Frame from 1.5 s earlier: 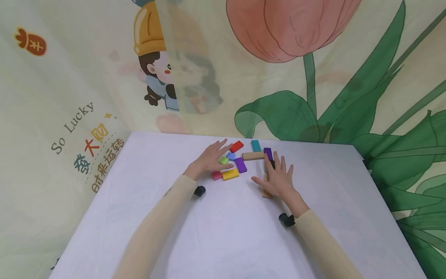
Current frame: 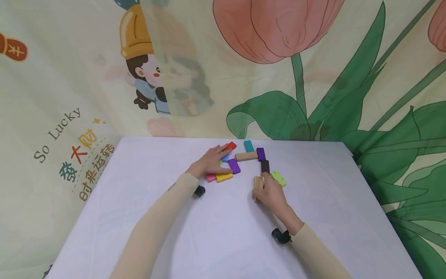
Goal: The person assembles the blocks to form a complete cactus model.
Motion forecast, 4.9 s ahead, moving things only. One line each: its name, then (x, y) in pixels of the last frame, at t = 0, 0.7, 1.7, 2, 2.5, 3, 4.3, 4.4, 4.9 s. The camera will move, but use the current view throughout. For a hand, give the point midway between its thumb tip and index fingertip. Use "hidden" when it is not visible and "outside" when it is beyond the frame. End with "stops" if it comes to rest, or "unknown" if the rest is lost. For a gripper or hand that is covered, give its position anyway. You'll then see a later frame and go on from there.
long plain wooden block: (258, 188) (242, 232) (240, 244) stops
long plain wooden block: (246, 156) (246, 156) (246, 156) (246, 156) (245, 157) (245, 158) (243, 174) (241, 183) (239, 201)
right hand: (258, 184) (240, 225) (245, 198) (250, 171) (249, 156) (248, 157) (242, 167) (239, 175) (238, 195)

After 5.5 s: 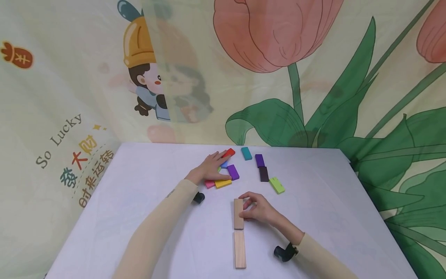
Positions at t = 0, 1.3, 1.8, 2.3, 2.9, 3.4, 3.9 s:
right hand: (237, 208) (238, 211) (238, 207) (221, 192) (206, 193) (206, 194) (213, 197)

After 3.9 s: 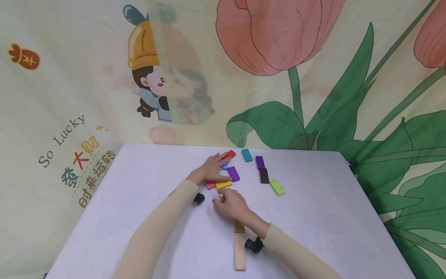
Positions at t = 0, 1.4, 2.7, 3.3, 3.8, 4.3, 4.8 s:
right hand: (213, 198) (268, 175) (275, 183) (275, 183) (275, 183) (275, 181) (237, 166)

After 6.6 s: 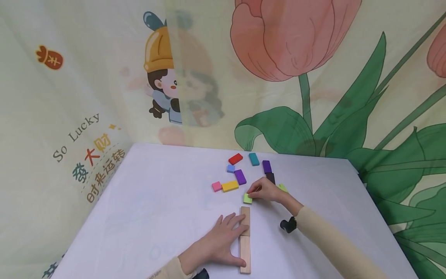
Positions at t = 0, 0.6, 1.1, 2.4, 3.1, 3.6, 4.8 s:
purple rectangular block: (240, 177) (240, 177) (240, 177) (240, 177) (240, 177) (241, 177) (245, 188)
right hand: (247, 196) (244, 197) (245, 198) (244, 199) (246, 182) (239, 175) (245, 185)

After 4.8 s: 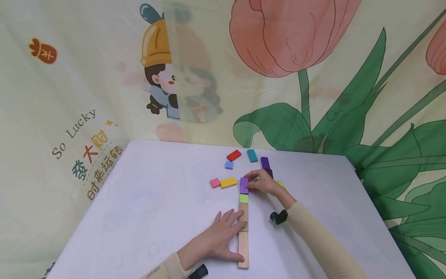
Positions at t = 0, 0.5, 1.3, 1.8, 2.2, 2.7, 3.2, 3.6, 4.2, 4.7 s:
yellow rectangular block: (229, 182) (229, 182) (229, 182) (227, 182) (228, 182) (239, 166) (245, 172) stops
right hand: (243, 182) (243, 183) (245, 176) (228, 182) (225, 184) (238, 162) (244, 168) (244, 169) (244, 170) (238, 164)

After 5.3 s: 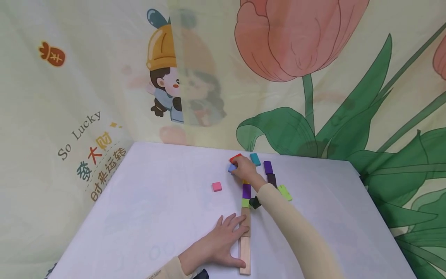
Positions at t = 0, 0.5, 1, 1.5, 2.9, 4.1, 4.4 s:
small light blue square block: (232, 168) (238, 164) (247, 165) stops
lime green rectangular block: (284, 193) (284, 193) hidden hidden (284, 194) (259, 212) (258, 213)
right hand: (230, 169) (237, 161) (248, 163) (248, 165) (269, 176) (252, 215) (251, 215)

